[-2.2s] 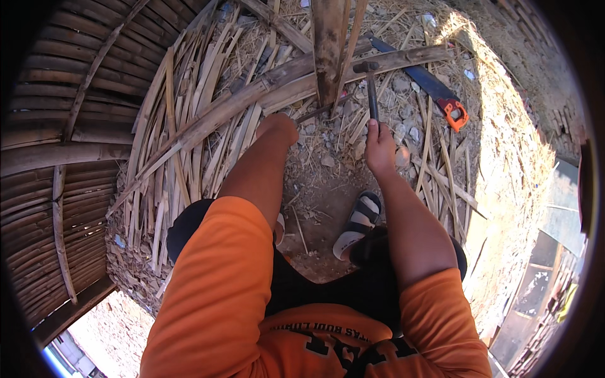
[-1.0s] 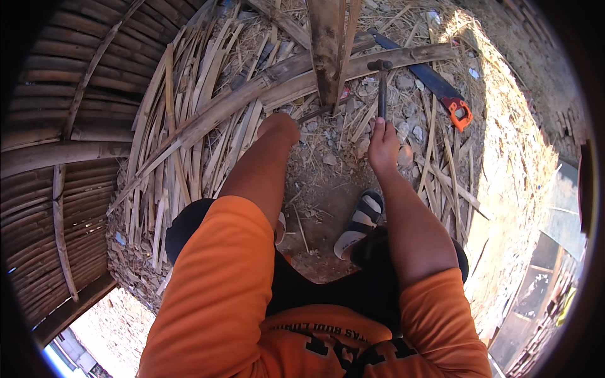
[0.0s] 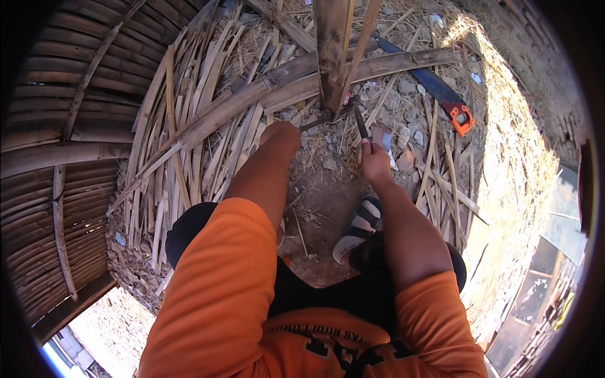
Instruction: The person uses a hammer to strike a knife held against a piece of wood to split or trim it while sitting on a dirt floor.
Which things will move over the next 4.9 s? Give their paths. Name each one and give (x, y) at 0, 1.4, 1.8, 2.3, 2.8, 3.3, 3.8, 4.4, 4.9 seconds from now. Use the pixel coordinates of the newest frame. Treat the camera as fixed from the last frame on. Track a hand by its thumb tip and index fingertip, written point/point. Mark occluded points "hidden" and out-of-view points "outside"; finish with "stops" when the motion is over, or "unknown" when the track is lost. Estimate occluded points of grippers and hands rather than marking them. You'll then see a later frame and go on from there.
hammer with dark handle: (360, 121) (366, 106) (360, 121) (353, 123) (357, 122) (427, 145) (441, 169) (411, 19) (436, 24)
machete with wooden handle: (313, 124) (312, 125) (313, 124) (312, 126) (314, 124) (330, 123) (297, 78) (249, 27) (206, 18)
wide wooden plank: (333, 52) (333, 52) (333, 52) (333, 52) (333, 52) (333, 52) (333, 52) outside outside
left hand: (292, 141)/(284, 138) (294, 145)/(284, 140) (291, 144)/(287, 139) (293, 145)/(285, 140) (293, 142)/(286, 137) (306, 141)/(294, 131) (273, 128)/(243, 120) (228, 90)/(202, 89) (207, 72)/(195, 81)
right hand: (366, 139)/(369, 150) (366, 128)/(364, 140) (363, 138)/(359, 153) (358, 139)/(361, 152) (361, 139)/(359, 153) (426, 146)/(407, 144) (435, 165)/(415, 160) (369, 20)/(386, 34) (380, 21)/(400, 33)

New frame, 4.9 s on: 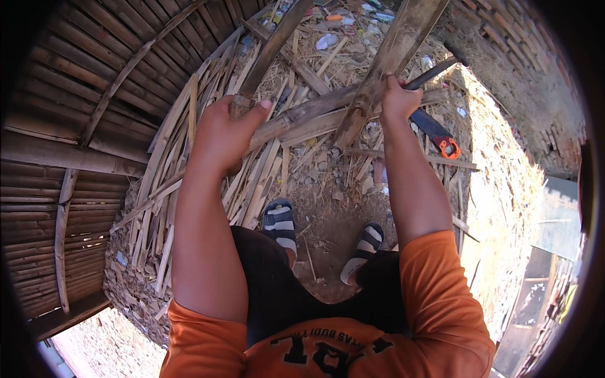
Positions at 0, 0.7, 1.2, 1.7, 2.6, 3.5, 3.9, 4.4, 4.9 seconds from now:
hammer with dark handle: (431, 74) (433, 76) (412, 88) (384, 93) (383, 97) (362, 174) (390, 177) (481, 102) (520, 48)
machete with wooden handle: (265, 59) (273, 54) (301, 31) outside hidden hidden hidden hidden hidden
wide wooden plank: (388, 61) (391, 53) (393, 37) outside (330, 7) (404, 54) (433, 32) (503, 63) (491, 70)
thin wooden strip: (416, 158) (416, 158) (416, 158) (416, 158) (416, 158) (416, 158) (427, 181) (495, 325) (495, 325)
left hand: (265, 106)/(243, 112) (276, 107)/(252, 109) (292, 103)/(265, 106) (241, 86)/(205, 84) (234, 5)/(186, 37) outside/(184, 6) outside outside (492, 15)/outside
right hand: (388, 73)/(402, 82) (381, 82)/(395, 91) (365, 100)/(379, 108) (348, 110)/(358, 112) (341, 117)/(353, 118) (367, 186)/(372, 188) (399, 188)/(401, 195) (475, 143)/(456, 151) (507, 92)/(462, 71)

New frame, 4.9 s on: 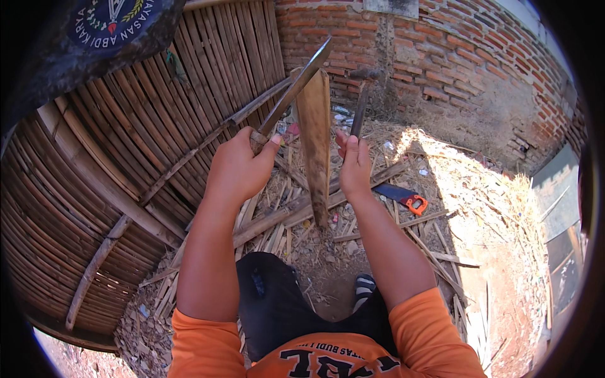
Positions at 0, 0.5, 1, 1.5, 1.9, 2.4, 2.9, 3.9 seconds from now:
hammer with dark handle: (359, 112) (357, 119) (356, 120) (357, 122) (368, 111) (358, 116) (350, 117) (409, 24)
wide wooden plank: (315, 137) (310, 140) (304, 139) (304, 140) (304, 142) (303, 141) (298, 142) (300, 154)
left hand: (277, 139)/(250, 136) (266, 142)/(240, 137) (263, 137)/(242, 141) (266, 132)/(245, 133) (267, 136)/(245, 134) (271, 145)/(249, 144) (266, 148)/(245, 146) (263, 130)/(239, 132)
right hand: (353, 137)/(341, 140) (346, 145)/(333, 147) (344, 146)/(329, 143) (344, 149)/(330, 149) (338, 140)/(343, 145) (312, 137)/(327, 139) (311, 141)/(323, 142) (420, 60)/(418, 66)

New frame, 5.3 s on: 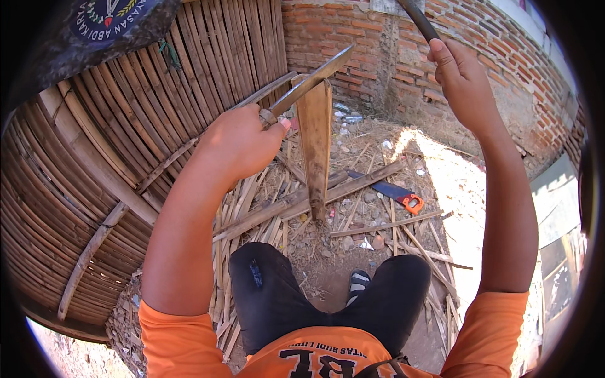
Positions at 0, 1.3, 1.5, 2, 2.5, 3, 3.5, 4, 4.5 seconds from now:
hammer with dark handle: (419, 19) (385, 36) (371, 63) (376, 48) (397, 23) (363, 71) (375, 46) (381, 36) (393, 38)
machete with wooden handle: (302, 88) (295, 92) (294, 93) (294, 94) (294, 97) (287, 105) (286, 109) (282, 111) (287, 113)
left hand: (284, 123)/(254, 131) (279, 124)/(249, 130) (278, 125)/(249, 132) (280, 127)/(248, 137) (272, 131)/(245, 134) (275, 137)/(245, 137) (268, 154)/(250, 143) (260, 161)/(235, 156) (252, 169)/(241, 158)
right hand: (425, 53)/(430, 71) (413, 62)/(424, 81) (404, 78)/(415, 89) (406, 65)/(418, 84) (407, 65)/(415, 83) (394, 85)/(407, 96) (403, 68)/(410, 85) (404, 63)/(410, 85) (401, 71)/(406, 90)

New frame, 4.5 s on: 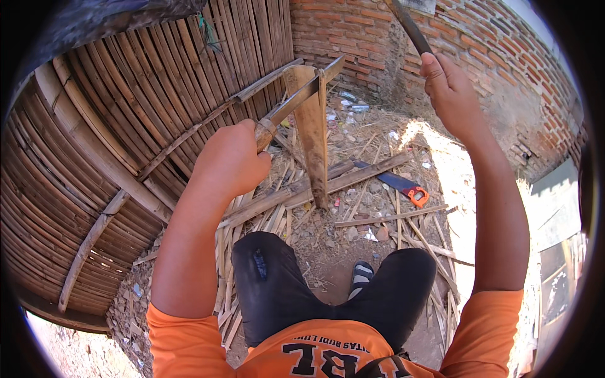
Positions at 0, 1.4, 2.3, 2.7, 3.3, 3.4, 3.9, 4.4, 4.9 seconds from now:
hammer with dark handle: (409, 26) (382, 61) (407, 38) (393, 72) (414, 48) (364, 109) (367, 122) (361, 143) (362, 119)
machete with wooden handle: (297, 98) (296, 116) (298, 124) (297, 125) (304, 126) (304, 130) (302, 141) (301, 141) (304, 148)
left hand: (258, 155)/(246, 144) (260, 168)/(249, 156) (264, 173)/(254, 162) (264, 175)/(252, 165) (267, 176)/(256, 166) (266, 179)/(256, 169) (269, 186)/(259, 174) (269, 187)/(259, 176) (272, 192)/(262, 182)
right hand: (417, 61)/(420, 80) (409, 81)/(417, 98) (418, 65)/(421, 87) (412, 93)/(417, 113) (407, 85)/(408, 102) (387, 120)/(396, 131) (388, 135)/(401, 147) (380, 151)/(393, 159) (380, 135)/(391, 147)

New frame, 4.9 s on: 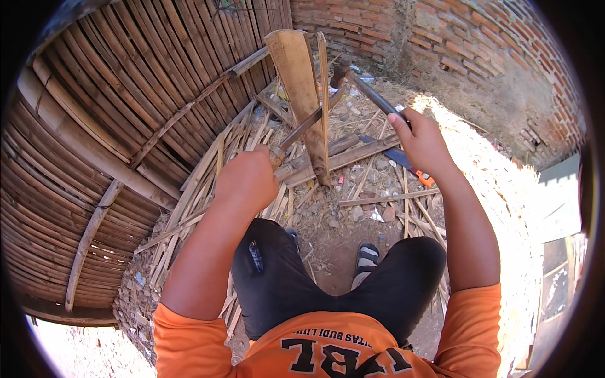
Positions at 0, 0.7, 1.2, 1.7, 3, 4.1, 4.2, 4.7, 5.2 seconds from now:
hammer with dark handle: (371, 93) (413, 53) (412, 60) (399, 75) (364, 137) (388, 113) (370, 134) (384, 107) (393, 112)
machete with wooden handle: (304, 126) (306, 131) (307, 140) (306, 144) (318, 149) (314, 140) (313, 137) (318, 144) (317, 149)
left hand: (268, 177)/(257, 165) (273, 180)/(261, 168) (273, 185)/(266, 175) (272, 186)/(268, 179) (287, 184)/(282, 175) (279, 170)/(278, 163) (278, 169)/(277, 163) (283, 176)/(283, 171) (283, 178)/(283, 172)
right hand: (392, 112)/(404, 126) (410, 93)/(413, 110) (406, 101)/(407, 115) (397, 112)/(399, 126) (373, 156)/(381, 165) (380, 146)/(388, 151) (380, 150)/(388, 157) (389, 135)/(391, 144) (388, 142)/(390, 151)

